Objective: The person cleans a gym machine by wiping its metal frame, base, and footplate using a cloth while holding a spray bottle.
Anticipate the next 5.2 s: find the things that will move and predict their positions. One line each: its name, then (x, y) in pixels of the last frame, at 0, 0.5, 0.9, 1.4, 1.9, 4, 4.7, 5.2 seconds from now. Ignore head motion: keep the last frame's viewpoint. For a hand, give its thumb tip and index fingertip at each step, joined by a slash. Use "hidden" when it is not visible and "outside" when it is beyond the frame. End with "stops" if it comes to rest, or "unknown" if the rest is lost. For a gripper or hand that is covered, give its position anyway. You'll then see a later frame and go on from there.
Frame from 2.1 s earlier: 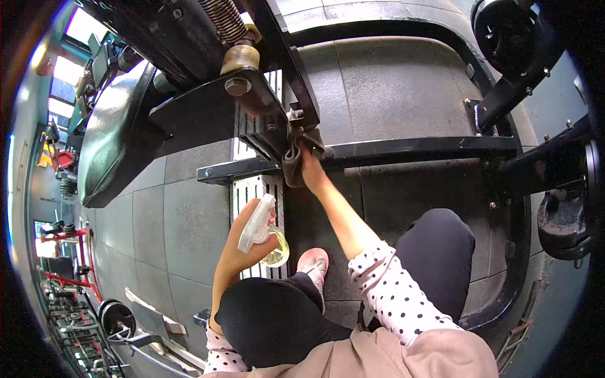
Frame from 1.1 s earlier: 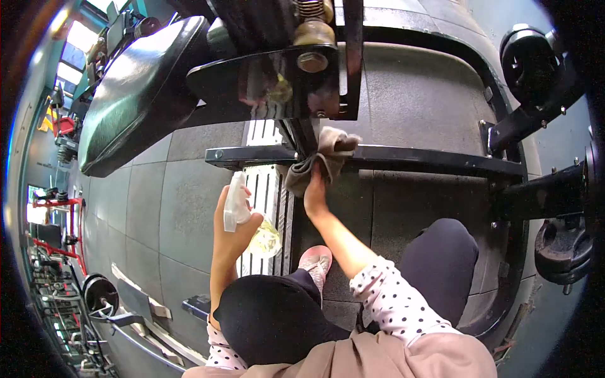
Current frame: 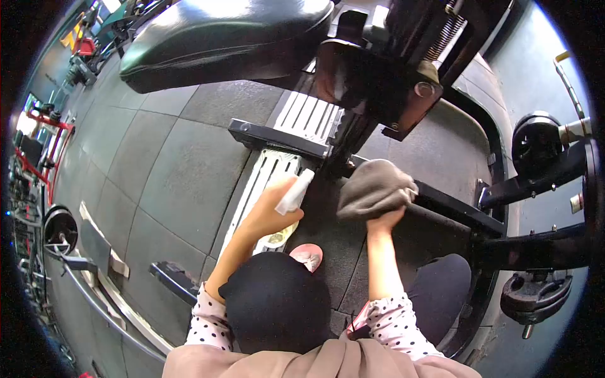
gray-brown cloth: (376, 189) (426, 202) (329, 160) (332, 174) (336, 177) (314, 150) (370, 176) (369, 180)
clear spray bottle with white trigger: (287, 208) (292, 225) (278, 218) (275, 218) (275, 217) (278, 218) (281, 217) (286, 218)
left hand: (299, 213)/(299, 183) (302, 220)/(303, 202) (284, 216)/(282, 202) (282, 216)/(279, 203) (282, 215)/(281, 200) (285, 218)/(283, 203) (288, 216)/(286, 202) (292, 218)/(291, 202)
right hand: (407, 190)/(398, 174) (394, 205)/(394, 186) (341, 184)/(331, 165) (340, 191)/(333, 182) (347, 192)/(337, 185) (310, 152)/(315, 138) (377, 192)/(362, 185) (360, 198)/(358, 186)

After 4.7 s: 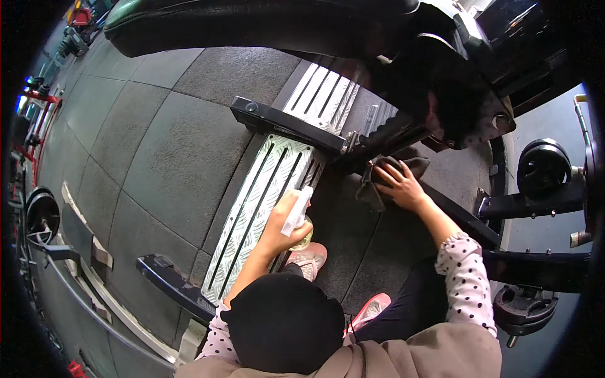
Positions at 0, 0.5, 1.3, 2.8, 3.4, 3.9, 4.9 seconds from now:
gray-brown cloth: (386, 177) (385, 180) (347, 183) (403, 175) (396, 171) (395, 168) (408, 175)
clear spray bottle with white trigger: (298, 222) (303, 223) (306, 222) (318, 222) (316, 223) (322, 222) (331, 212)
left hand: (305, 221)/(305, 204) (310, 223)/(310, 205) (311, 222)/(314, 205) (324, 224)/(327, 206) (323, 223)/(326, 205) (326, 222)/(329, 206) (333, 209)/(338, 191)
right hand: (391, 194)/(377, 185) (372, 199)/(372, 186) (356, 174)/(348, 170) (391, 180)/(395, 163) (380, 156)/(385, 151) (384, 152)/(387, 157) (397, 182)/(403, 166)

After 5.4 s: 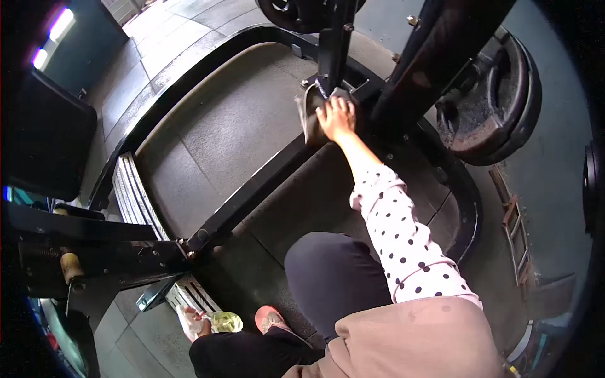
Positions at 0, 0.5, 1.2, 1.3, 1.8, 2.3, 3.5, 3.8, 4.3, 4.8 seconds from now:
gray-brown cloth: (323, 113) (313, 156) (499, 257) (505, 259) (498, 253) (488, 265) (498, 279) (462, 263) (463, 177) (439, 150)
clear spray bottle with white trigger: (210, 322) (178, 304) (487, 286) (498, 279) (490, 260) (463, 255) (463, 264) (489, 244) (482, 247) (474, 236)
left hand: (205, 317)/(184, 304) (181, 303)/(162, 279) (484, 290)/(505, 264) (496, 283)/(511, 260) (493, 263)/(498, 248) (469, 254)/(471, 237) (467, 265)/(473, 250) (487, 250)/(497, 233) (480, 249)/(488, 235) (474, 238)/(481, 223)
right hand: (315, 112)/(324, 107) (321, 154)/(320, 145) (517, 258)/(516, 245) (519, 263)/(520, 250) (507, 248)/(510, 240) (491, 263)/(499, 261) (496, 279)/(506, 282) (451, 269)/(473, 257) (461, 171)/(466, 163) (434, 151)/(436, 129)

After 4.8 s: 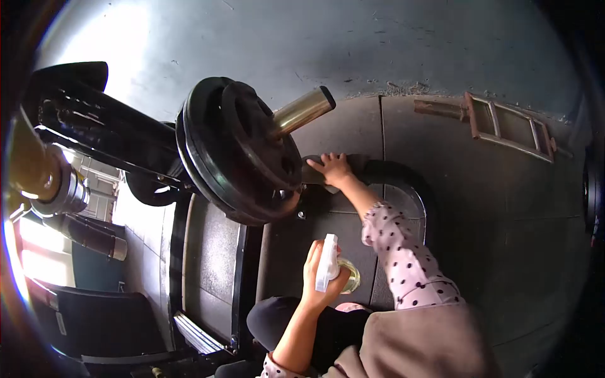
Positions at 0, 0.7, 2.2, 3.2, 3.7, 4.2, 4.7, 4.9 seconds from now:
gray-brown cloth: (329, 171) (420, 214) (423, 211) (398, 184) (422, 199) (410, 284) (401, 188) (384, 183)
clear spray bottle with white trigger: (337, 269) (336, 281) (341, 285) (330, 280) (327, 277) (328, 286) (331, 277) (333, 277)
left hand: (343, 268)/(338, 252) (346, 282)/(340, 263) (352, 286)/(346, 268) (341, 285)/(335, 268) (339, 283)/(331, 263) (338, 291)/(332, 273) (340, 284)/(334, 262) (344, 283)/(338, 263)
right hand: (326, 177)/(309, 161) (416, 229)/(423, 201) (428, 220)/(437, 202) (394, 198)/(387, 187) (412, 225)/(410, 209) (400, 296)/(405, 279) (389, 196)/(386, 187) (370, 190)/(362, 182)

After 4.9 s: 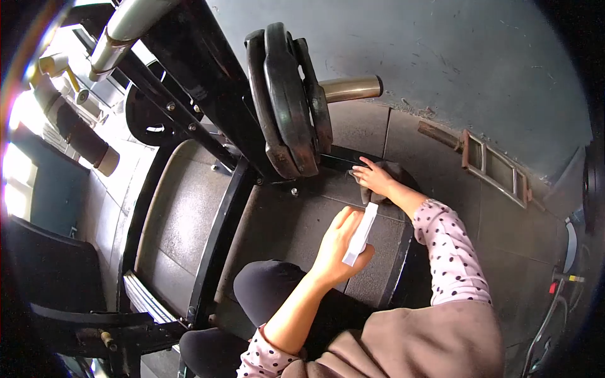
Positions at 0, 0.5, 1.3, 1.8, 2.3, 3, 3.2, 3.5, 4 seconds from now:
gray-brown cloth: (382, 181) (408, 220) (431, 249) (483, 253) (421, 205) (386, 163) (408, 178) (421, 219) (417, 215)
clear spray bottle with white trigger: (358, 240) (351, 244) (360, 246) (363, 246) (379, 247) (363, 240) (366, 242) (374, 246) (378, 243)
left hand: (367, 247)/(367, 225) (359, 247)/(358, 227) (364, 242)/(367, 221) (367, 243)/(371, 220) (383, 247)/(387, 227) (370, 240)/(370, 220) (374, 243)/(375, 223) (381, 249)/(385, 224) (382, 248)/(386, 224)
right hand: (368, 184)/(362, 175) (393, 232)/(396, 220) (429, 240)/(438, 222) (493, 251)/(487, 234) (408, 212)/(428, 198) (386, 153)/(388, 162) (412, 169)/(409, 172) (421, 222)/(430, 216) (418, 217)/(430, 211)

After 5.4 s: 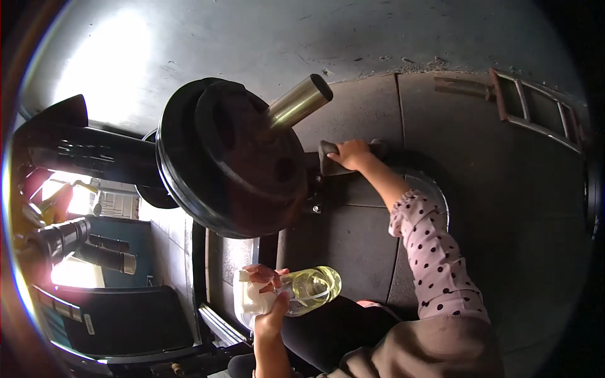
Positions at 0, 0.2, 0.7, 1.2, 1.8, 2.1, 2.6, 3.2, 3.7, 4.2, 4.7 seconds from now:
gray-brown cloth: (342, 158) (375, 151) (456, 231) (434, 169) (388, 147) (426, 158) (448, 270) (440, 279) (446, 273) (448, 277) (188, 246)
clear spray bottle with white trigger: (288, 292) (287, 311) (300, 330) (315, 315) (285, 314) (225, 322) (207, 309) (224, 277) (234, 293) (263, 297) (252, 293)
left hand: (287, 295)/(264, 277) (286, 311)/(263, 295) (299, 329)/(280, 315) (314, 315)/(297, 297) (290, 318)/(271, 303) (223, 317)/(199, 304) (210, 304)/(192, 291) (230, 279)/(221, 265) (238, 296)/(233, 283) (266, 294)/(261, 283) (255, 294)/(250, 282)
right hand: (328, 156)/(338, 147) (368, 145)/(384, 148) (449, 253)/(464, 241) (430, 176)/(443, 165) (383, 141)/(389, 144) (428, 153)/(438, 151) (441, 288)/(464, 275) (437, 290)/(461, 283) (443, 287)/(463, 279) (441, 287)/(464, 281) (213, 268)/(190, 268)

